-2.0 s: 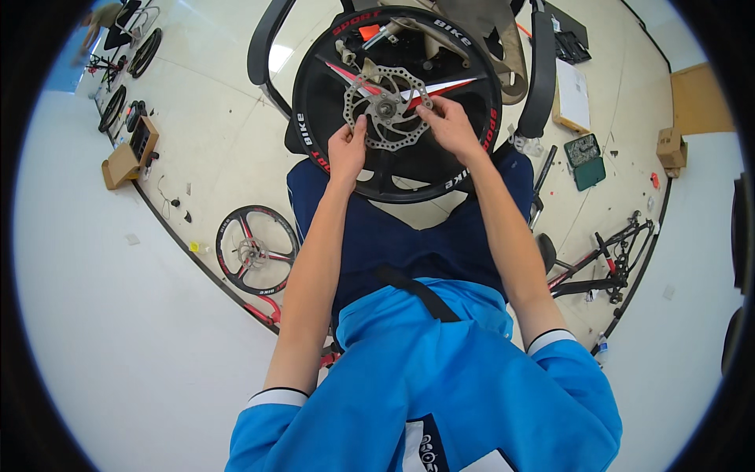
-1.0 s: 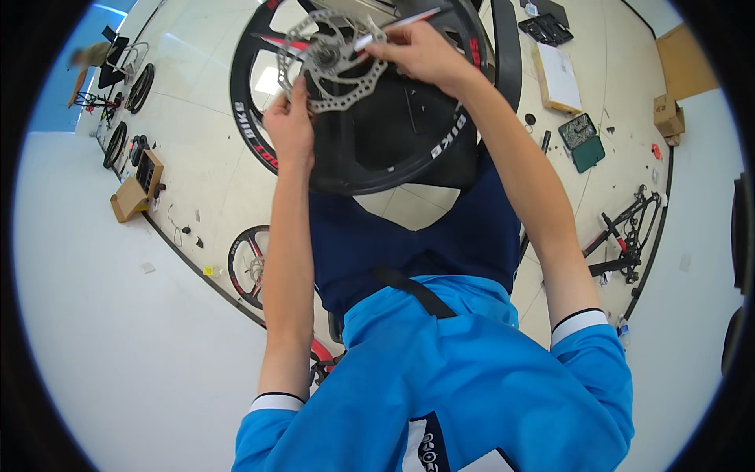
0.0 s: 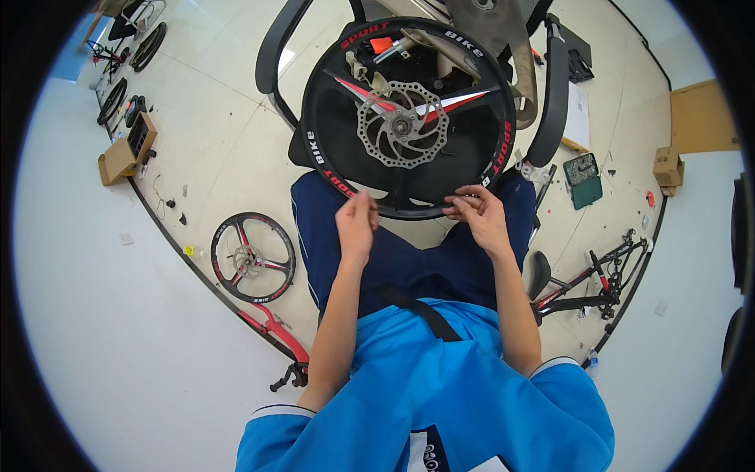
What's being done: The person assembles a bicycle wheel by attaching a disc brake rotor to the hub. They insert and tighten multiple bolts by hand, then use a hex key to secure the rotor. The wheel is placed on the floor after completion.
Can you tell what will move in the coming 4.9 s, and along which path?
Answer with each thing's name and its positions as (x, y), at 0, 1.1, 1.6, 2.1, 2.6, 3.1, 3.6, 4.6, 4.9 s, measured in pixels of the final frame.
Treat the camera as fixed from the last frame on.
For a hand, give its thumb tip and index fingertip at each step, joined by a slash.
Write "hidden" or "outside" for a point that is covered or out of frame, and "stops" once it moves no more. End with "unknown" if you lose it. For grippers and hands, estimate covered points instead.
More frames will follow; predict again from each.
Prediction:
small black hex key: hidden (417, 201) (407, 190) hidden hidden hidden hidden (394, 177) (396, 182)
left hand: (364, 191)/(376, 208) (385, 191)/(395, 200) (374, 192)/(383, 196) (370, 150)/(387, 167) (386, 112)/(370, 138) (397, 100)/(376, 99) (333, 136)/(347, 151) (355, 162)/(374, 176) (370, 172)/(383, 181)
right hand: (459, 197)/(455, 191) (447, 197)/(446, 191) (433, 182)/(428, 178) (425, 74)/(433, 77) (425, 84)/(438, 87) (437, 117)/(445, 129) (457, 165)/(446, 153) (416, 179)/(415, 173) (417, 182)/(416, 173)

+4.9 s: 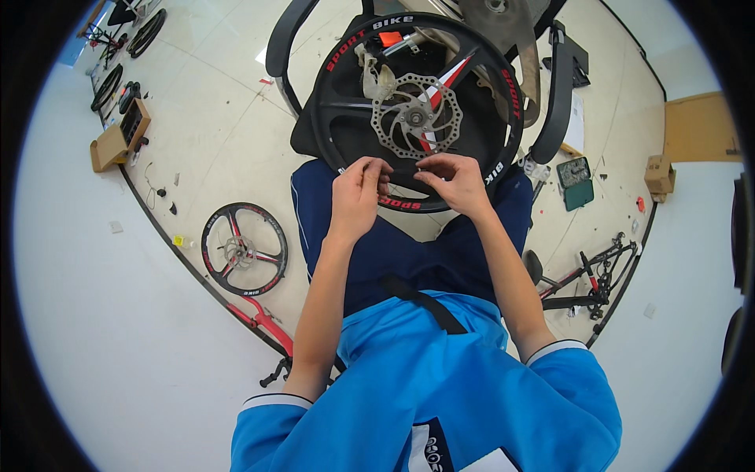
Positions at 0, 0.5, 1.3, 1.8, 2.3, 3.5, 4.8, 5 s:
small black hex key: (401, 173) (411, 145) (416, 140) (409, 137) (430, 128) (429, 138) (440, 145) (436, 148)
left hand: (377, 162)/(388, 172) (405, 153)/(405, 145) (412, 145)/(412, 140) (412, 155)/(412, 130) (413, 136)/(408, 127) (410, 134)/(409, 124) stops
right hand: (421, 175)/(420, 166) (414, 141)/(414, 131) (413, 141)/(413, 130) (412, 140)/(412, 132) (416, 134)/(415, 128) (415, 135)/(419, 130) (429, 143)/(422, 132) (428, 143)/(422, 133)

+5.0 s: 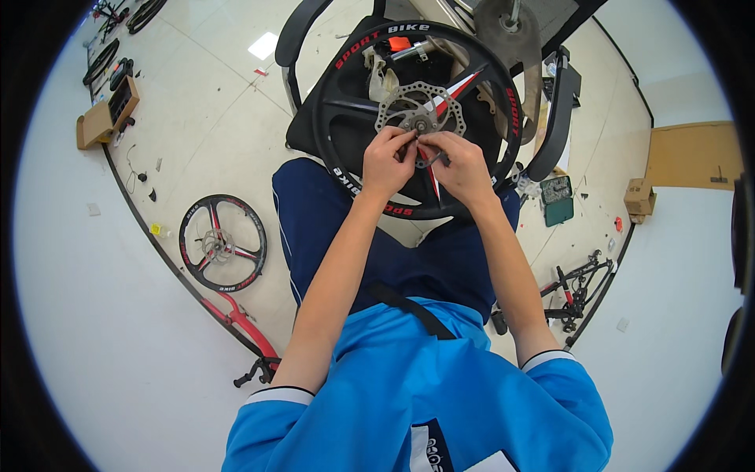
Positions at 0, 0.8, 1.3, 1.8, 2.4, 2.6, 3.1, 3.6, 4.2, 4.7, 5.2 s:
small black hex key: (436, 157) (437, 138) (431, 142) (430, 144) (429, 142) (431, 142) (431, 137) (435, 136) (433, 143) (434, 141) (434, 136)
right hand: (428, 151)/(425, 140) (419, 142)/(427, 139) (419, 144)/(416, 130) (419, 143)/(419, 133) (417, 141)/(420, 132) (419, 140)/(426, 136) (414, 135)/(426, 134) (424, 133)/(432, 129) (436, 149)/(440, 144) (437, 148)/(437, 143) (443, 141)/(441, 137)

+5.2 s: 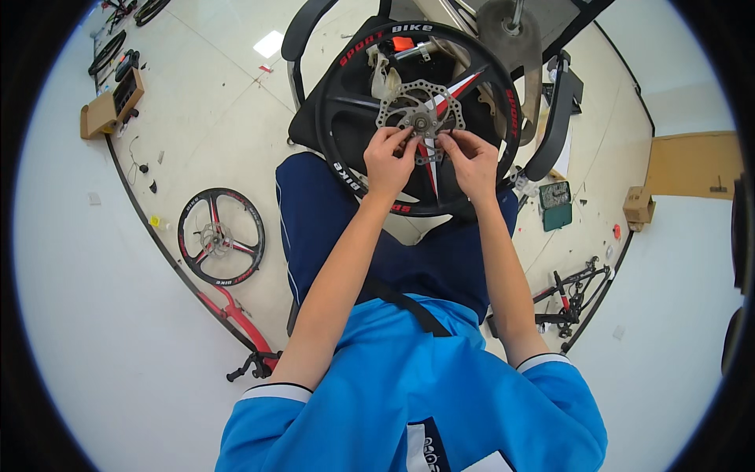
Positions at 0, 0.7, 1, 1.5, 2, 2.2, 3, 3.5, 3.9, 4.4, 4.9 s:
small black hex key: (434, 135) (441, 126) (437, 125) (430, 135) (416, 136) (419, 136) (428, 145) (419, 136) (420, 133) (415, 129) (411, 125)
right hand: (443, 138)/(441, 135) (442, 123)/(438, 120) (430, 125)/(430, 120) (418, 133)/(418, 123) (411, 139)/(411, 129) (410, 136)/(413, 124) (410, 141)/(408, 129) (409, 139)/(409, 126) (410, 136)/(413, 121) (410, 137)/(414, 123) (408, 130)/(409, 118)

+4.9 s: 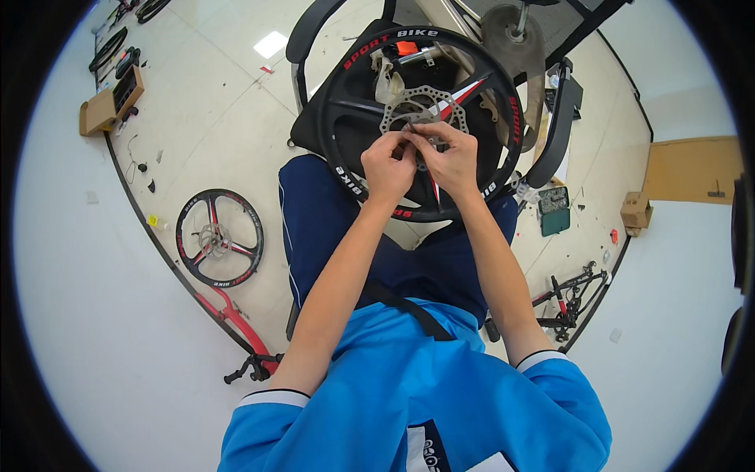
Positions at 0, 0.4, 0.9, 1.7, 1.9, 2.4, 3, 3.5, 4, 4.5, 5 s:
small black hex key: (415, 131) (423, 149) (421, 142) (431, 157) (417, 165) hidden hidden hidden (374, 161) (381, 152) (379, 148)
left hand: (412, 140)/(412, 134) (410, 149)/(409, 136) (412, 144)/(412, 137) (413, 145)/(415, 140) (410, 147)/(414, 141) (382, 125)/(378, 126) (383, 128)/(376, 134) (383, 155)/(380, 156) (346, 147)/(352, 143) (339, 130)/(348, 136) (342, 121)/(347, 131)
right hand: (413, 137)/(414, 124) (429, 153)/(429, 146) (425, 148)/(425, 140) (440, 171)/(449, 173) (415, 183)/(420, 185) (413, 197)/(407, 198) (363, 166)/(359, 175) (441, 130)/(438, 128) (427, 88)/(433, 98) (422, 93)/(433, 102) (429, 87)/(436, 94)

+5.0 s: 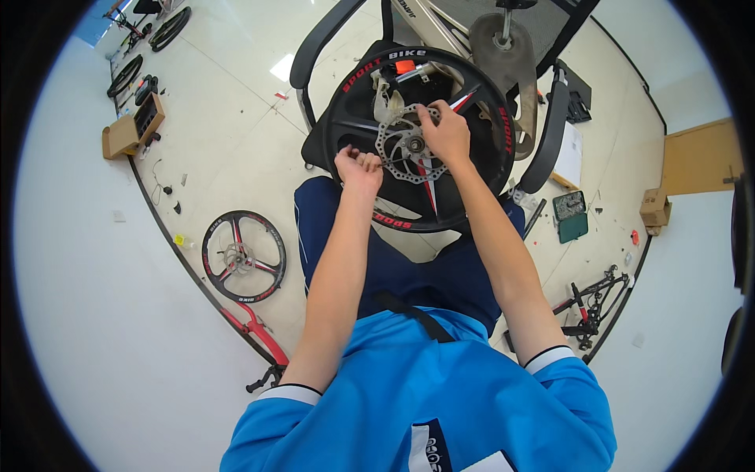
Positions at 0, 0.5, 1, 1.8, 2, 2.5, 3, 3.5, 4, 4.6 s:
black three-spoke bicycle wheel with brake rotor: (416, 142) (415, 142) (415, 142) (403, 129) (396, 140) (416, 143) stops
small black hex key: (383, 166) (373, 164) (408, 213) hidden hidden hidden hidden hidden (449, 189) hidden
small rotor bolt: hidden hidden hidden hidden hidden hidden hidden hidden (426, 195) (419, 170)
left hand: (347, 143)/(352, 152) (336, 138)/(338, 153) (386, 163)/(395, 176) (384, 122)/(378, 128) (402, 82)/(381, 106) (439, 110)/(408, 120) (371, 136)/(371, 139) (412, 214)/(409, 211) (425, 204)/(422, 193) (420, 174)/(413, 170)
right hand: (422, 105)/(431, 111) (424, 229)/(428, 221) (407, 222)/(414, 223) (432, 121)/(448, 128) (411, 155)/(417, 173) (408, 167)/(417, 191) (456, 158)/(459, 158) (460, 172)/(461, 182) (432, 194)/(429, 200) (459, 198)/(447, 188)

